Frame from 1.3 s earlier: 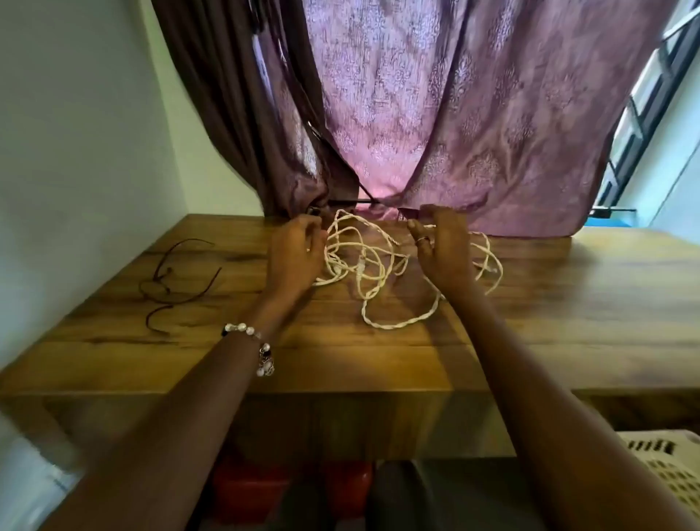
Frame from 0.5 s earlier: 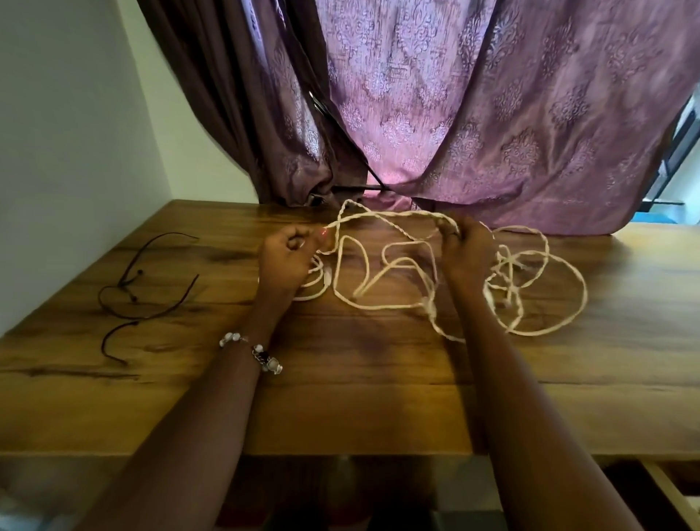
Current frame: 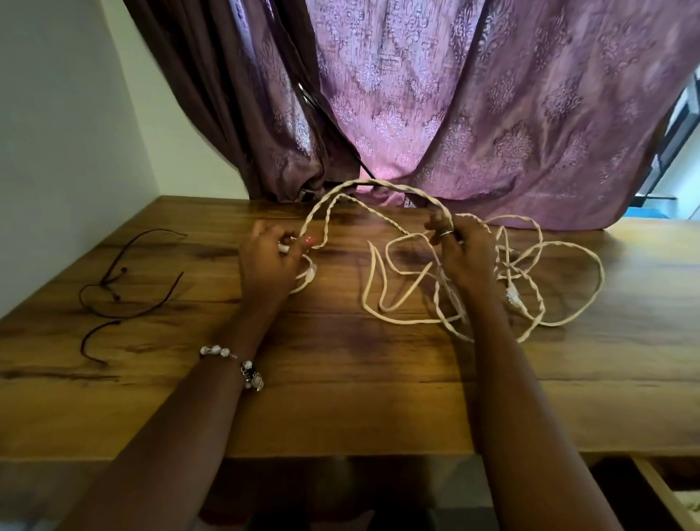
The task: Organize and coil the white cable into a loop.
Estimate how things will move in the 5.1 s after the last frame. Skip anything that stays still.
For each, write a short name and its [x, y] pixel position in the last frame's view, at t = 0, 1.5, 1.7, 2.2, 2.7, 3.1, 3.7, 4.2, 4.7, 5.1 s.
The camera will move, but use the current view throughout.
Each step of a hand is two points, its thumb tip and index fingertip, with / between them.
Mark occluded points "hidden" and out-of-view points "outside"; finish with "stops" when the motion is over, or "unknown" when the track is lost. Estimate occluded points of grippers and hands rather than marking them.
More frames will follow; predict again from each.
smooth white cable: [355, 282] [300, 254] [318, 267] [315, 273] [316, 282] [309, 269] [312, 216] [336, 249] [369, 241] [359, 240]
twisted cream cable: [492, 263] [504, 269] [504, 269] [508, 263] [512, 258] [512, 273] [500, 291] [454, 301] [454, 301] [443, 301]
left hand: [308, 236]/[297, 232] [218, 209]/[238, 211] [256, 219]/[263, 225] [383, 295]/[370, 280] [384, 300]/[365, 289] [353, 267]/[332, 270] [301, 160]/[314, 178] [325, 214]/[323, 193] [446, 179]/[427, 152] [367, 131]/[383, 150]
right hand: [440, 213]/[430, 233] [381, 296]/[387, 288] [395, 293]/[401, 262] [394, 240]/[390, 243] [494, 168]/[499, 157] [471, 210]/[469, 203] [464, 207]/[459, 212] [519, 157]/[510, 151] [448, 161]/[450, 147] [458, 274]/[459, 243]

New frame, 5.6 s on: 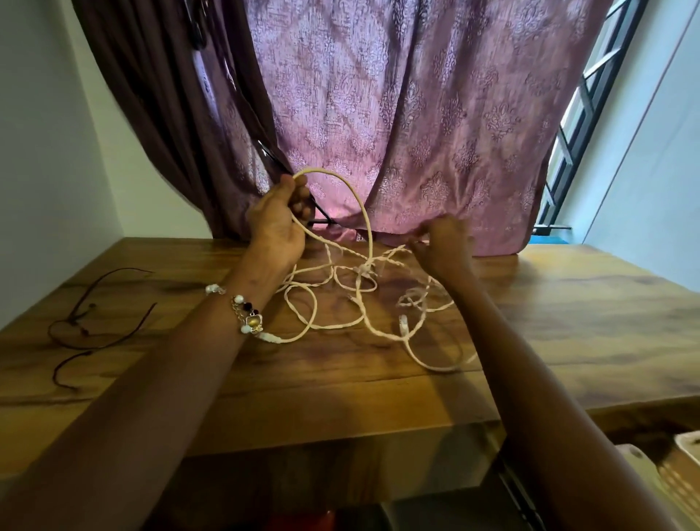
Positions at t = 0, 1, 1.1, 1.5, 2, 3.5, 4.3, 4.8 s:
smooth white cable: [312, 252] [299, 259] [292, 256] [277, 265] [275, 257] [274, 254] [295, 279] [298, 281]
twisted cream cable: [399, 296] [412, 291] [422, 292] [440, 290] [439, 288] [436, 292] stops
left hand: [291, 178]/[305, 181] [276, 207]/[281, 205] [264, 211]/[268, 210] [270, 246]/[273, 242] [241, 241]/[248, 237] [226, 214]/[246, 207] [279, 243]/[300, 262] [273, 251]/[294, 259]
right hand: [407, 241]/[413, 238] [404, 293]/[395, 285] [414, 283]/[408, 275] [329, 319]/[328, 303] [365, 303]/[371, 299] [261, 285]/[274, 279] [312, 248]/[309, 247] [319, 246]/[317, 243]

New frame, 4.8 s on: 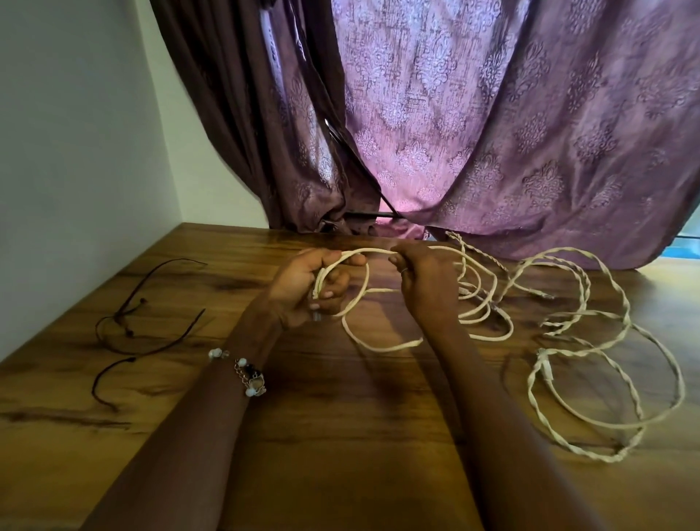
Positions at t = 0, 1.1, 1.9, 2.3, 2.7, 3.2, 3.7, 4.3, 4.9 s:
smooth white cable: [366, 293] [375, 310] [352, 264] [324, 255] [357, 251] [319, 252] [329, 285] [309, 248] [311, 237]
left hand: [339, 255]/[364, 267] [346, 252]/[348, 280] [304, 220]/[311, 245] [256, 216]/[269, 236] [299, 232]/[303, 258] [307, 252]/[300, 271] [332, 270]/[320, 286] [269, 213]/[273, 230] [248, 220]/[253, 235]
right hand: [395, 251]/[391, 246] [364, 309]/[364, 298] [398, 270]/[404, 284] [370, 282]/[368, 273] [474, 206]/[449, 254] [322, 306]/[313, 303] [365, 294]/[334, 271] [379, 285]/[378, 281] [426, 237]/[426, 228]

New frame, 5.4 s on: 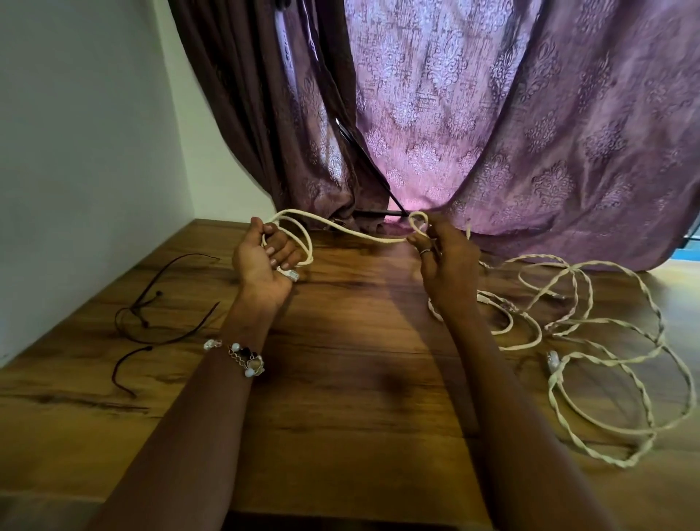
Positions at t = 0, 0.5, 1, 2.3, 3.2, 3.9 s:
smooth white cable: [317, 234] [348, 251] [378, 265] [355, 256] [353, 250] [352, 282]
left hand: [260, 216]/[272, 230] [343, 248]/[348, 251] [380, 275]/[377, 290] [324, 224]/[332, 246] [310, 216]/[322, 223] [331, 220]/[348, 234]
right hand: [419, 233]/[421, 220] [348, 263]/[356, 227] [394, 253]/[395, 247] [409, 245]/[395, 264] [444, 264]/[437, 258] [394, 324]/[382, 326]

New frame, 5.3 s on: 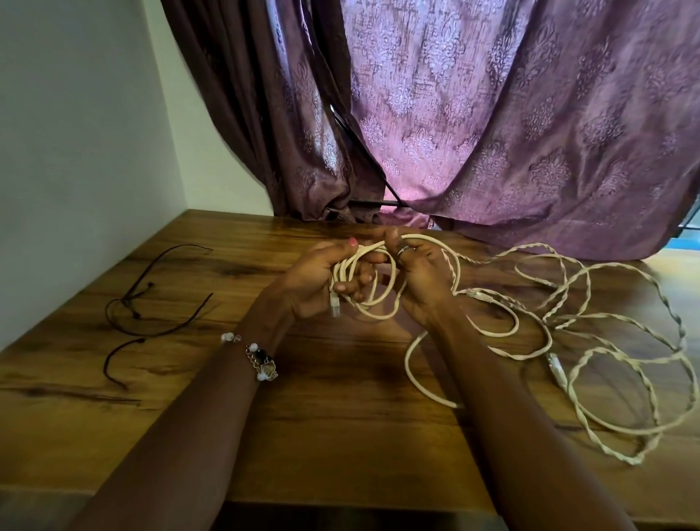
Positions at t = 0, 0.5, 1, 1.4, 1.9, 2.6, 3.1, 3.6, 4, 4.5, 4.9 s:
smooth white cable: [370, 279] [379, 279] [323, 234] [304, 252] [363, 291] [340, 258] [345, 256] [365, 290] [354, 279] [394, 262] [383, 261]
left hand: [357, 243]/[383, 263] [365, 237]/[393, 263] [294, 212]/[295, 226] [292, 210]/[299, 217] [370, 247]/[372, 276] [319, 218]/[327, 239] [320, 216]/[347, 238] [325, 214]/[367, 269] [307, 215]/[370, 249] [378, 238]/[390, 251] [363, 248]/[358, 261]
right hand: [386, 230]/[371, 241] [397, 235]/[388, 240] [456, 219]/[462, 208] [338, 290]/[338, 291] [411, 232]/[414, 224] [386, 266]/[374, 260] [356, 274]/[360, 263] [366, 269]/[370, 237] [379, 261]/[366, 257] [427, 248]/[416, 252] [411, 242]/[399, 248]

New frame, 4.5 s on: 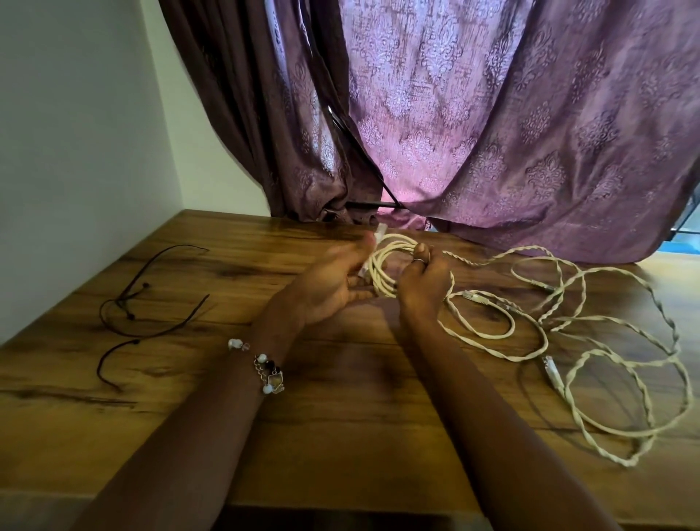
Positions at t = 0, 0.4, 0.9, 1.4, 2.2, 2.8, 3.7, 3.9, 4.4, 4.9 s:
smooth white cable: [392, 264] [380, 263] [365, 261] [368, 269] [381, 262] [367, 277] [364, 280] [364, 275] [354, 282] [363, 290]
left hand: [375, 239]/[387, 252] [361, 250]/[355, 263] [340, 246]/[334, 235] [365, 240]/[372, 230] [353, 240]/[367, 237] [358, 243]/[362, 246] [348, 230]/[351, 257] [336, 228]/[354, 257] [340, 236]/[344, 259] [355, 244]/[350, 261]
right hand: [425, 250]/[413, 254] [408, 244]/[397, 250] [381, 248]/[374, 235] [387, 247]/[375, 237] [410, 258]/[404, 242] [379, 265]/[367, 258] [366, 261]/[359, 244] [371, 253]/[366, 237] [360, 266]/[353, 242] [365, 249]/[357, 266]

